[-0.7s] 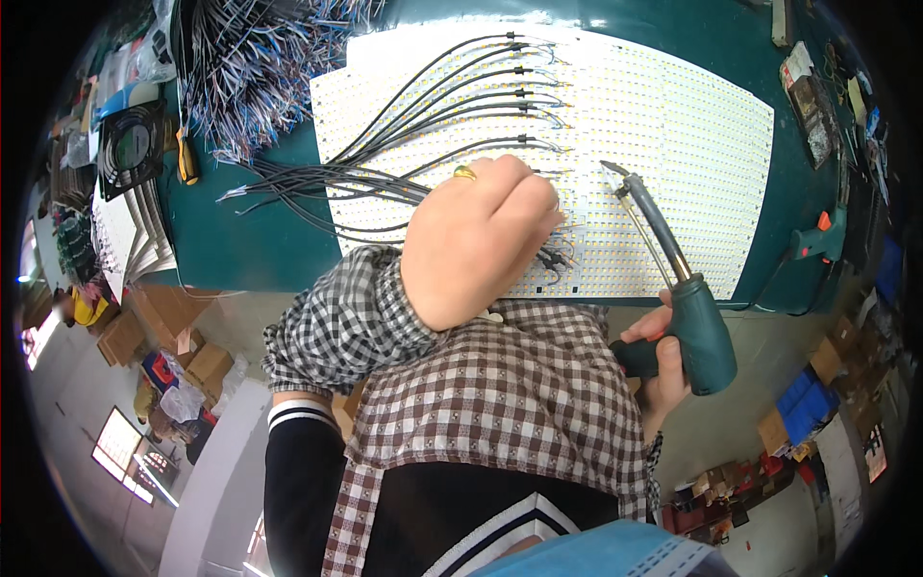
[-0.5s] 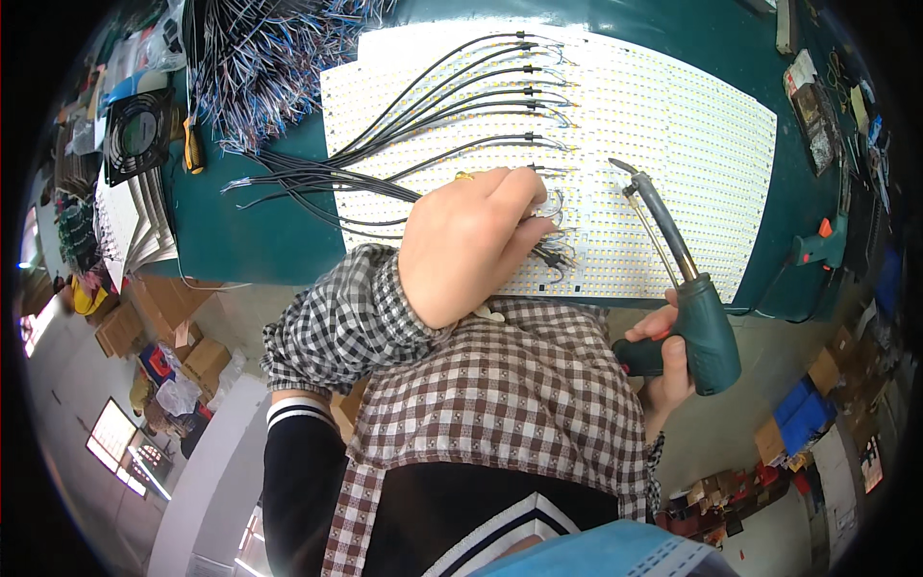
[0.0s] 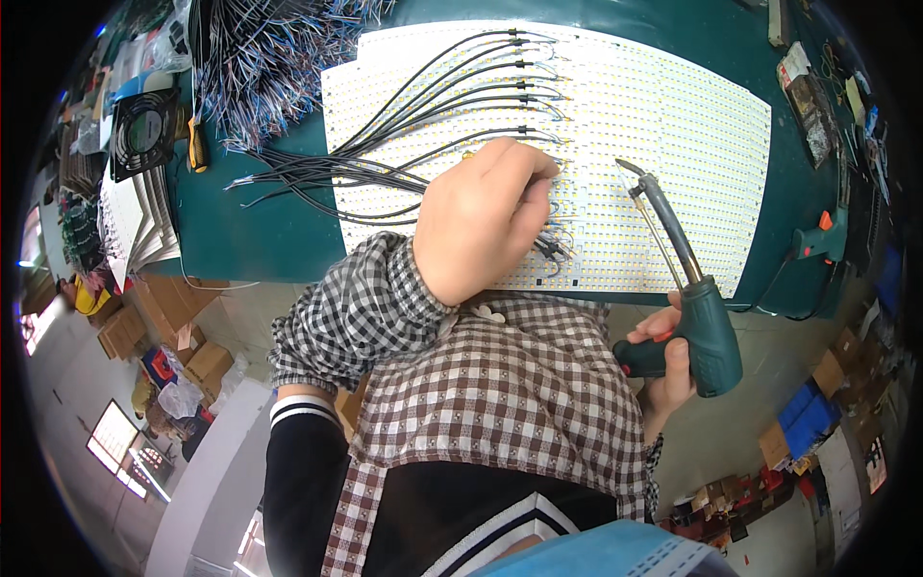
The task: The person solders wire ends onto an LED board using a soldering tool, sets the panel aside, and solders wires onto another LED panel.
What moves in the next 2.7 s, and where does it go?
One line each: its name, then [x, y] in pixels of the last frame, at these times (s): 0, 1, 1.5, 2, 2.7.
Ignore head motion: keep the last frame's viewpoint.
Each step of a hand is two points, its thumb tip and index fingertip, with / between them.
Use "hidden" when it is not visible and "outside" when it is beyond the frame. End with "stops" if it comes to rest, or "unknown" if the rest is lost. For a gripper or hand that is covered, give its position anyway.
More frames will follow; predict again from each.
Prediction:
green soldering gun: [694, 296] [685, 300] [663, 294] [660, 293] [680, 299]
right hand: [677, 343]/[671, 289] [663, 352]/[664, 297] [640, 346]/[642, 302] [635, 343]/[638, 301] [656, 349]/[657, 300]

